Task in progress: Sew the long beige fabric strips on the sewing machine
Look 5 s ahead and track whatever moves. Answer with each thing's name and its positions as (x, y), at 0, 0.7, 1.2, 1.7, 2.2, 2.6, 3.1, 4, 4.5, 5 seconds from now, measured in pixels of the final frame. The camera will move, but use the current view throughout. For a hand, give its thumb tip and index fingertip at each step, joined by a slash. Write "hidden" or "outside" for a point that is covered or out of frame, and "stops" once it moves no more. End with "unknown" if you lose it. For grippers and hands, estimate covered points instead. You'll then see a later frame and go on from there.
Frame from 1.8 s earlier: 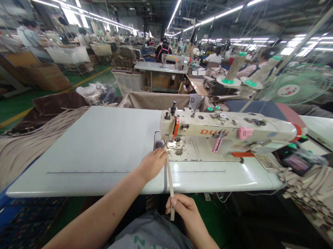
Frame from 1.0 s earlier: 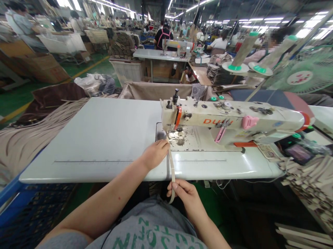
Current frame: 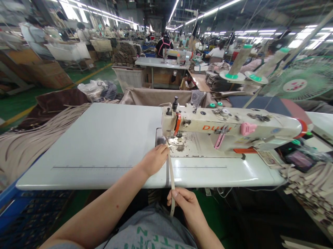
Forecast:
right hand: (172, 189)/(168, 199) (168, 196)/(168, 207) (170, 188)/(168, 188) (167, 177)/(165, 179) (173, 180)/(172, 188) (172, 184)/(168, 193) (171, 187)/(168, 196) (172, 189)/(168, 193) (171, 191)/(169, 197) (170, 191)/(172, 196)

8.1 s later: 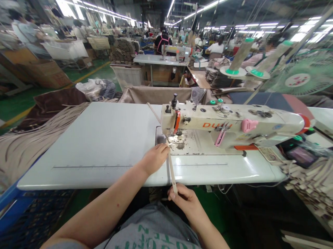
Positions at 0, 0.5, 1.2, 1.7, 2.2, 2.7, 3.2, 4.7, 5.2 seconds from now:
left hand: (168, 153)/(170, 152) (168, 153)/(170, 152) (168, 154)/(170, 153) (168, 152)/(171, 149) (168, 153)/(170, 152) (168, 153)/(168, 152) (168, 154)/(169, 153) (161, 151)/(169, 144) (168, 153)/(171, 151)
right hand: (169, 192)/(171, 201) (171, 178)/(168, 178) (175, 188)/(171, 199) (174, 191)/(170, 203) (169, 197)/(171, 202) (176, 193)/(172, 199) (172, 195)/(170, 205) (170, 188)/(167, 201) (172, 193)/(168, 209)

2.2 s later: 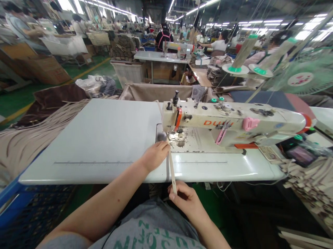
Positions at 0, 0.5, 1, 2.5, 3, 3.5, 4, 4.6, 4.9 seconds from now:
left hand: (168, 151)/(170, 150) (168, 151)/(169, 150) (168, 152)/(170, 151) (162, 149)/(170, 142) (168, 151)/(171, 149) (168, 149)/(172, 146) (169, 151)/(171, 150) stops
right hand: (169, 193)/(171, 198) (176, 189)/(172, 195) (173, 192)/(170, 202) (170, 185)/(167, 198) (172, 190)/(168, 205) (170, 194)/(168, 210) (170, 190)/(167, 193) (173, 189)/(170, 198) (172, 188)/(171, 198)

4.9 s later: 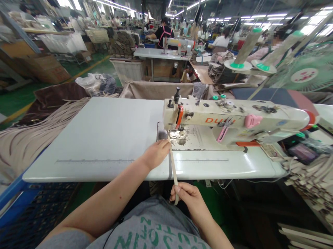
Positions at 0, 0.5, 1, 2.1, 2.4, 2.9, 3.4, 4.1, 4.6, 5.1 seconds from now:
right hand: (174, 185)/(172, 195) (179, 183)/(178, 179) (171, 182)/(169, 186) (170, 190)/(170, 203) (171, 191)/(169, 206) (172, 185)/(169, 189) (174, 186)/(171, 193) stops

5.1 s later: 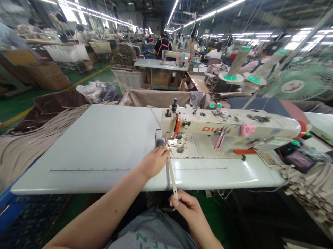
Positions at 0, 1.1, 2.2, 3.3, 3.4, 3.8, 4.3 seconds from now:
right hand: (172, 199)/(171, 207) (178, 188)/(175, 189) (170, 200)/(167, 218) (172, 184)/(168, 189) (173, 186)/(169, 193) (175, 191)/(169, 200) (174, 196)/(169, 207)

